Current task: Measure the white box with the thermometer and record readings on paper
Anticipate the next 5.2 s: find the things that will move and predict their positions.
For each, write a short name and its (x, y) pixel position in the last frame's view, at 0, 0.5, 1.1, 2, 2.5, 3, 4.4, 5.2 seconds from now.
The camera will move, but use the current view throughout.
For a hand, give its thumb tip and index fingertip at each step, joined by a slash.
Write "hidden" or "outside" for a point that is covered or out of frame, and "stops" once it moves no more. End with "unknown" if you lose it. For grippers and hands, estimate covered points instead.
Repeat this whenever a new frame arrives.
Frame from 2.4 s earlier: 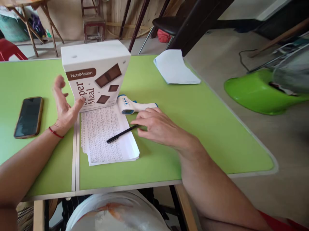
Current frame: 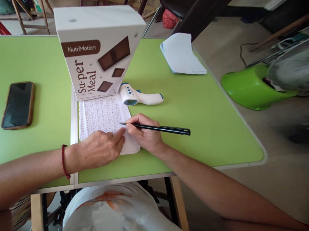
white Super Meal box: (98, 56) (98, 56) (98, 56) (98, 56) (98, 56) (92, 61) (107, 81) (108, 81)
white and blue infrared thermometer: (140, 96) (140, 96) (140, 96) (140, 96) (140, 96) (140, 96) (123, 127) (122, 127)
black pen: (155, 128) (157, 128) (159, 127) (159, 127) (158, 133) (120, 129) (111, 142) (111, 142)
left hand: (114, 144)/(117, 141) (114, 143)/(118, 140) (114, 143)/(117, 140) (114, 143)/(117, 141) (121, 144)/(114, 145) (88, 85)/(74, 66) (96, 96)/(87, 85) (97, 96)/(92, 85)
right hand: (128, 123)/(129, 128) (130, 123)/(130, 128) (131, 123)/(131, 128) (132, 122)/(133, 128) (141, 115)/(140, 115) (137, 117)/(131, 120) (115, 134)/(115, 131) (112, 135)/(113, 133)

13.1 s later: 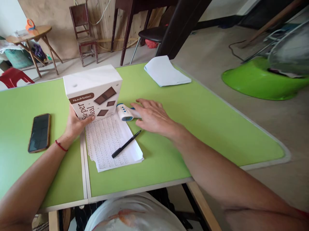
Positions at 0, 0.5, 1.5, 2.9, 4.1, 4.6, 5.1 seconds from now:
white Super Meal box: (94, 94) (99, 100) (114, 116) (113, 113) (97, 95) stops
white and blue infrared thermometer: (129, 113) (156, 115) (133, 134) (135, 133) (135, 117) stops
black pen: (127, 144) (127, 144) (127, 144) (127, 144) (127, 144) (174, 116) (161, 131)
left hand: (97, 117)/(83, 101) (99, 120)/(94, 111) (107, 135)/(105, 120) (108, 132)/(103, 117) (98, 121)/(88, 108) (119, 146)/(116, 138) (126, 162)/(139, 155)
right hand: (140, 118)/(131, 105) (140, 133)/(139, 129) (124, 150)/(125, 146) (125, 149)/(127, 143) (138, 132)/(134, 136) (145, 126)/(146, 128) (132, 136)/(133, 135)

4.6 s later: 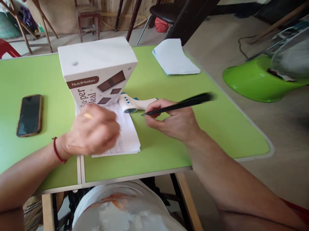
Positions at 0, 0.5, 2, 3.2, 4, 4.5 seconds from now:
black pen: (178, 105) (159, 121) (155, 133) (157, 132) stops
left hand: (117, 134)/(114, 126) (121, 151)/(134, 144) (124, 151)/(127, 147) stops
right hand: (146, 115)/(147, 117) (130, 125)/(131, 124) (128, 129)/(131, 133) (131, 128)/(133, 132) stops

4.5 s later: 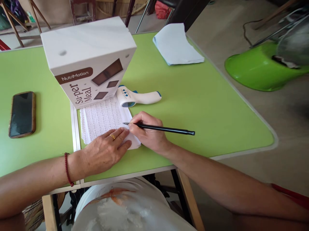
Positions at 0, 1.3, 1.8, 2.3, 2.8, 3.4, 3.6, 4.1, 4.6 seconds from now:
white Super Meal box: (89, 65) (89, 65) (90, 67) (90, 68) (103, 85) (106, 93) stops
white and blue infrared thermometer: (137, 98) (137, 98) (137, 98) (130, 98) (169, 74) (141, 107) stops
black pen: (159, 128) (125, 127) (112, 133) stops
left hand: (123, 148)/(127, 143) (86, 91)/(74, 71) unknown
right hand: (131, 123)/(135, 128) (135, 116)/(131, 119) (141, 116)/(127, 114) (133, 105)/(127, 97) (148, 91)/(146, 88) (129, 122)/(126, 119) (131, 122)/(124, 118) (132, 123)/(124, 126) (130, 124)/(124, 123)

